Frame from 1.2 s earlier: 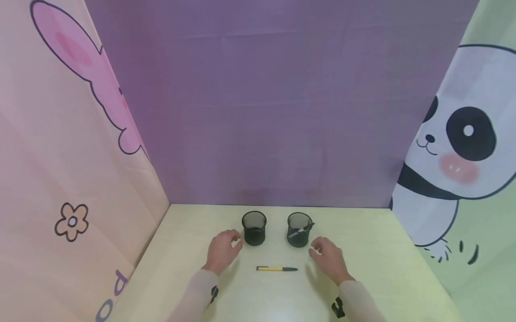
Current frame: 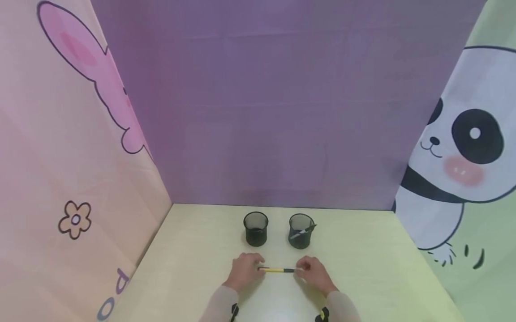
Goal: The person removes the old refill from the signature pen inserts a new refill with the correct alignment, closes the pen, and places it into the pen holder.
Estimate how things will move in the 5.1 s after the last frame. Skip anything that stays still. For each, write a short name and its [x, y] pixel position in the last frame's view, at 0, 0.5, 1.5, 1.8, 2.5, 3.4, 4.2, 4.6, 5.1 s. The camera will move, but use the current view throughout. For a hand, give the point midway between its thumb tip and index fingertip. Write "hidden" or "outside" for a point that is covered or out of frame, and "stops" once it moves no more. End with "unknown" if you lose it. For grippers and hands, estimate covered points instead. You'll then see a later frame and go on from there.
yellow pen barrel: [272, 269] [272, 270] [274, 265] [273, 261] [273, 255] stops
black pen grip and tip: [291, 270] [291, 270] [292, 264] [291, 262] [292, 255] stops
left hand: [266, 267] [267, 268] [268, 263] [266, 259] [266, 254] [265, 253] [264, 253] stops
right hand: [297, 268] [296, 270] [298, 263] [298, 261] [299, 252] stops

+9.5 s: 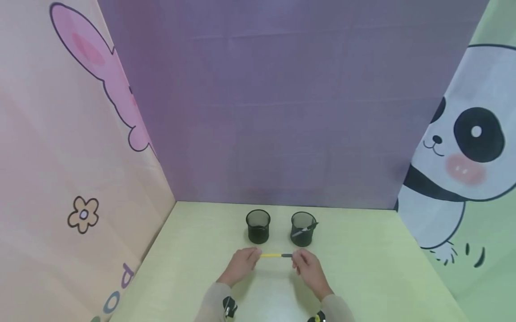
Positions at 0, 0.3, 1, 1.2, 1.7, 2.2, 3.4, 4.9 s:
yellow pen barrel: [269, 256] [269, 256] [268, 256] [269, 255] [268, 256] [267, 256] [265, 252] [255, 245]
left hand: [261, 255] [261, 255] [260, 255] [260, 255] [260, 255] [259, 256] [260, 248] [247, 242]

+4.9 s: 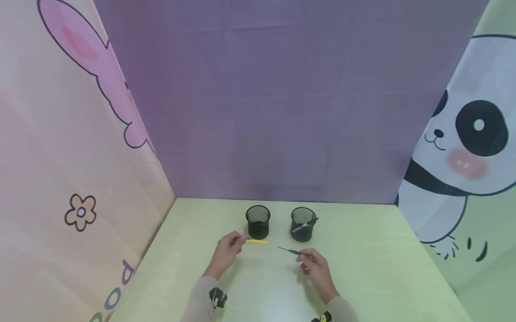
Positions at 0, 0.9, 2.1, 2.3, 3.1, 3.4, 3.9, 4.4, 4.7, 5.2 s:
yellow pen barrel: [255, 241] [263, 251] [268, 260] stops
left hand: [247, 238] [256, 249] [260, 256] [260, 259] [262, 259] [262, 259] [264, 251] [268, 242] stops

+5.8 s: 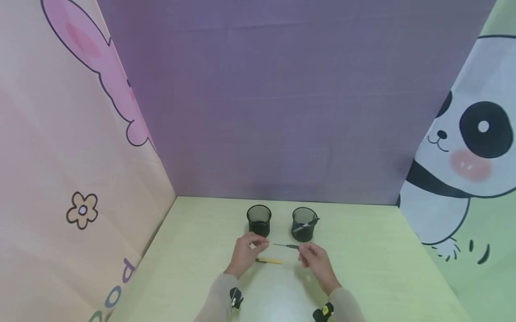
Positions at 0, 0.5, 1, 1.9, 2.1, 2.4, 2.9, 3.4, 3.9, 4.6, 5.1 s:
thin pen refill: [280, 244] [278, 244] [274, 243] [269, 245] [268, 246] [269, 248] [270, 252] stops
left hand: [270, 243] [267, 242] [263, 242] [257, 242] [256, 242] [256, 245] [258, 248] [259, 249] [259, 249] [258, 244] [255, 219]

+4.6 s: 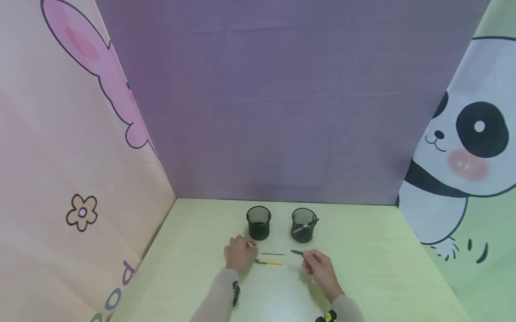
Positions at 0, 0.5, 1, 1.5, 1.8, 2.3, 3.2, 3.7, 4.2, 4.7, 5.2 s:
thin pen refill: hidden hidden hidden hidden hidden hidden [253, 215] [256, 212] [263, 228] [270, 240] [274, 245]
left hand: [258, 246] [254, 220] [255, 219] [253, 219] [254, 220] [255, 221] [248, 216] [247, 214] [252, 230] [256, 238] [260, 242]

